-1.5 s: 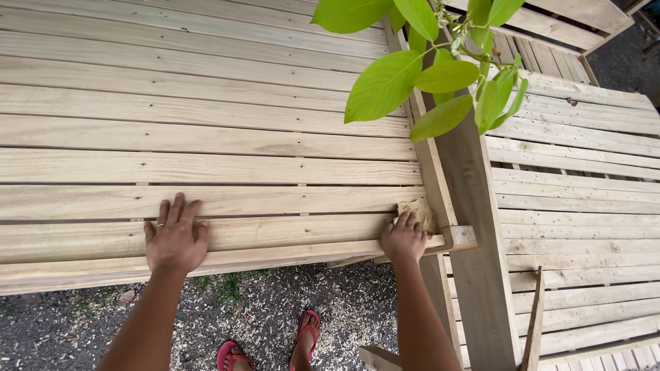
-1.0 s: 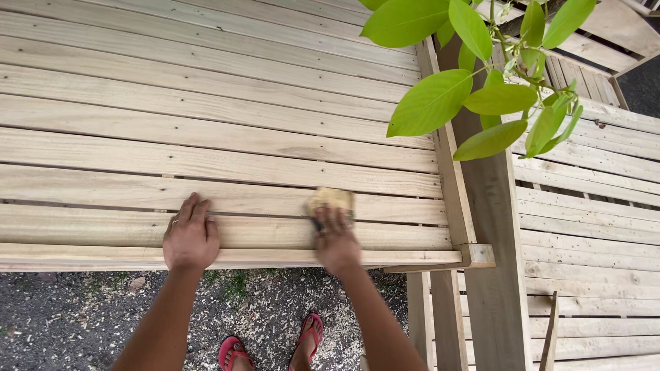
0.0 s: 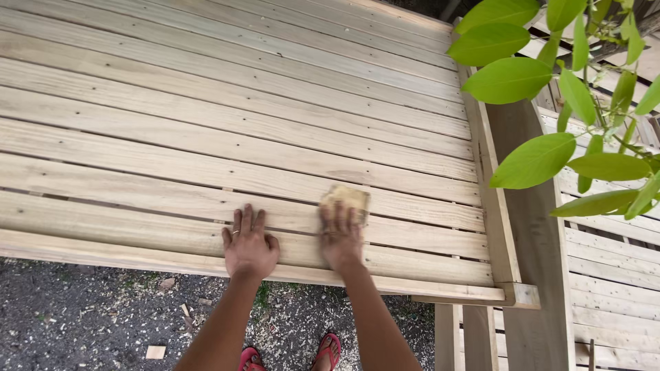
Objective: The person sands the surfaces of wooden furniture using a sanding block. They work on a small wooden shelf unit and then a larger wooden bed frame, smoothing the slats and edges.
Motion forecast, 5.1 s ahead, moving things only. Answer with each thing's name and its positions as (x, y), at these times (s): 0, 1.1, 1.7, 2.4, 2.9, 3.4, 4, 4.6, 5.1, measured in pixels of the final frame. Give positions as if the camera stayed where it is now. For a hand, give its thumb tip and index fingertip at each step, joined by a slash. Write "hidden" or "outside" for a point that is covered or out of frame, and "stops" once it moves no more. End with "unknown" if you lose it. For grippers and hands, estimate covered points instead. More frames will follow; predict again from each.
tan folded sandpaper pad: (344, 207) (147, 205) (44, 162) outside outside outside outside outside outside
left hand: (268, 235)/(259, 207) (83, 249)/(46, 236) outside outside outside outside outside outside outside
right hand: (319, 229)/(323, 207) (137, 223)/(128, 190) (33, 184)/(16, 150) outside outside outside outside outside outside

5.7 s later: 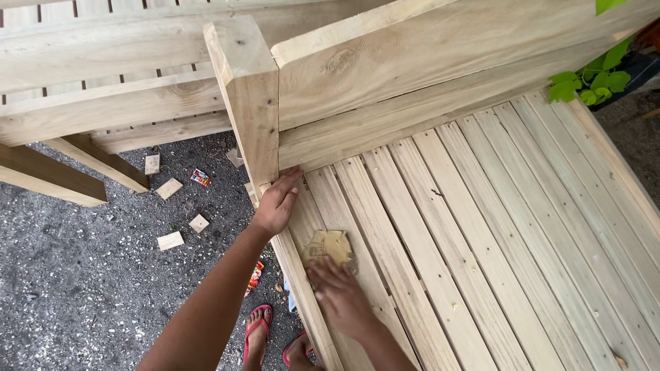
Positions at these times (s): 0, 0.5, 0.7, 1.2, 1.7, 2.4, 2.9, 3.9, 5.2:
tan folded sandpaper pad: (330, 253) (329, 208) (339, 208) (313, 192) (347, 207) (453, 322) (478, 370) (451, 254) (453, 249)
left hand: (294, 189)/(301, 172) (299, 189)/(305, 172) (317, 207)/(321, 184) (311, 206)/(313, 179) (309, 206)/(306, 179) (359, 257)/(359, 219) (360, 221)/(351, 183) (375, 187)/(378, 164) (373, 255)/(383, 215)
right hand: (325, 282)/(317, 262) (317, 233)/(310, 215) (320, 235)/(316, 219) (287, 226)/(295, 199) (323, 235)/(325, 212) (417, 322)/(441, 307) (442, 364)/(467, 352) (424, 252)/(444, 238) (428, 245)/(444, 233)

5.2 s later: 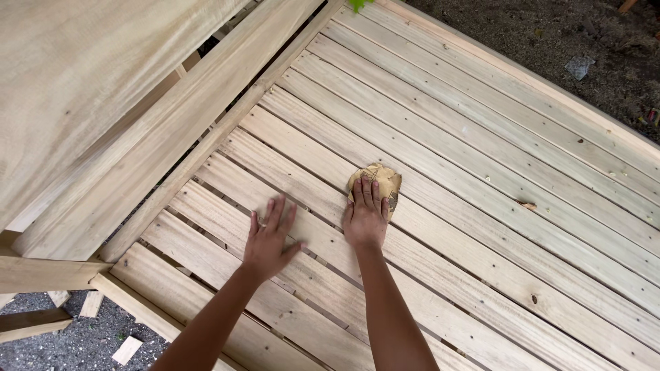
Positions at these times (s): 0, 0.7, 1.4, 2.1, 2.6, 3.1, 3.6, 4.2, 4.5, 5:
tan folded sandpaper pad: (374, 189) (340, 197) (261, 193) (275, 164) (288, 148) (312, 192) (322, 212) (317, 187) (305, 165) (318, 191)
left hand: (307, 242)/(293, 201) (255, 219)/(249, 195) (229, 218)/(229, 196) (231, 220)/(222, 191) (237, 222)/(229, 193) (243, 222)/(233, 194) (248, 219)/(238, 192) (251, 222)/(240, 193) (257, 224)/(253, 192) (255, 212)/(252, 184)
right hand: (351, 199)/(360, 179) (321, 228)/(321, 209) (245, 227)/(244, 198) (264, 196)/(258, 170) (273, 176)/(270, 151) (287, 192)/(301, 165) (296, 223)/(306, 195) (296, 195)/(311, 164) (281, 171)/(296, 142) (295, 209)/(309, 180)

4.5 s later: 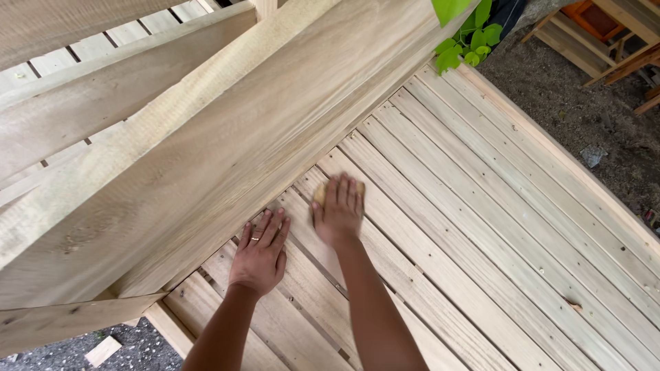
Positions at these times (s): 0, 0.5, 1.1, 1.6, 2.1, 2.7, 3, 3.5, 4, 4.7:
tan folded sandpaper pad: (339, 199) (350, 231) (337, 237) (353, 298) (335, 235) (329, 219) (341, 286) (341, 276) (331, 221) (320, 205)
left hand: (282, 251)/(286, 217) (282, 237)/(284, 207) (280, 241)/(281, 211) (279, 239)/(280, 209) stops
right hand: (314, 199)/(335, 174) (325, 244)/(342, 217) (314, 212)/(334, 187) (315, 280)/(342, 250) (304, 218)/(320, 191) (298, 202)/(316, 177) (313, 270)/(330, 240) (311, 260)/(329, 232) (304, 204)/(323, 179) (288, 188)/(306, 164)

